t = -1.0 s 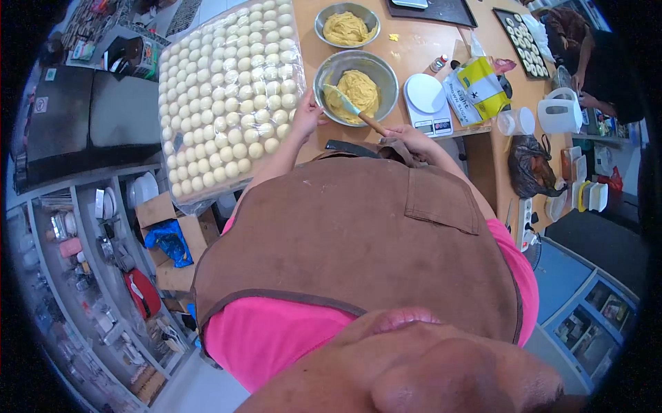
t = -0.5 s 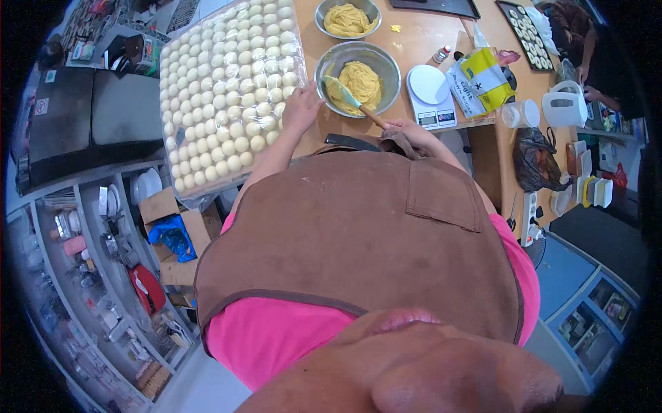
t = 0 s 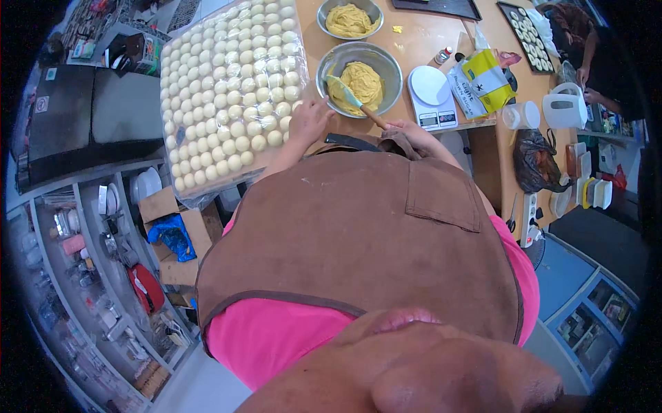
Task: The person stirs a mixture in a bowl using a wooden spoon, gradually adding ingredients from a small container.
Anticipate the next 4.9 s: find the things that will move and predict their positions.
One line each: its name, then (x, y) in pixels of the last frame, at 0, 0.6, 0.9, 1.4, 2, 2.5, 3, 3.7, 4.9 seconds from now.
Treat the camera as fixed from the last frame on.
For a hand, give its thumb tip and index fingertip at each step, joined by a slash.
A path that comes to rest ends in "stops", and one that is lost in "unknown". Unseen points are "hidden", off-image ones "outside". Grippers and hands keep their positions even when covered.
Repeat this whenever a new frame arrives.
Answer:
spatula with wooden handle and teal head: (360, 105) (361, 105) (362, 105) (383, 108) (358, 100) (367, 106) (355, 97) (369, 102) (371, 107)
left hand: (333, 110)/(328, 96) (334, 120)/(333, 98) (311, 119)/(312, 99) (315, 85)/(309, 74) (322, 98)/(314, 79) (313, 80)/(307, 69) (322, 93)/(316, 78) (339, 107)/(313, 87) (285, 86)/(306, 88)
right hand: (386, 123)/(383, 127) (386, 122)/(382, 129) (391, 120)/(385, 124) (426, 108)/(421, 112) (387, 111)/(393, 119) (404, 112)/(406, 120) (378, 111)/(371, 110) (402, 119)/(396, 115) (411, 122)/(407, 109)

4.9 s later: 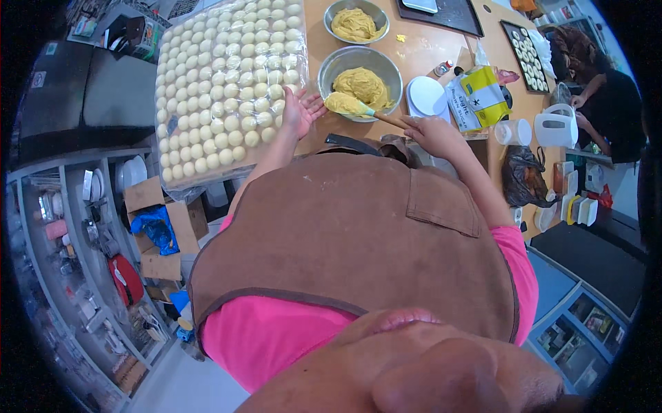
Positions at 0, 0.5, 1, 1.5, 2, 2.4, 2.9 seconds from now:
left hand: (285, 84)/(305, 88) (290, 89)/(313, 93) (294, 88)/(305, 89) (302, 80)/(296, 76) (316, 95)/(306, 76) (324, 108)/(313, 88) (311, 114)/(303, 91)

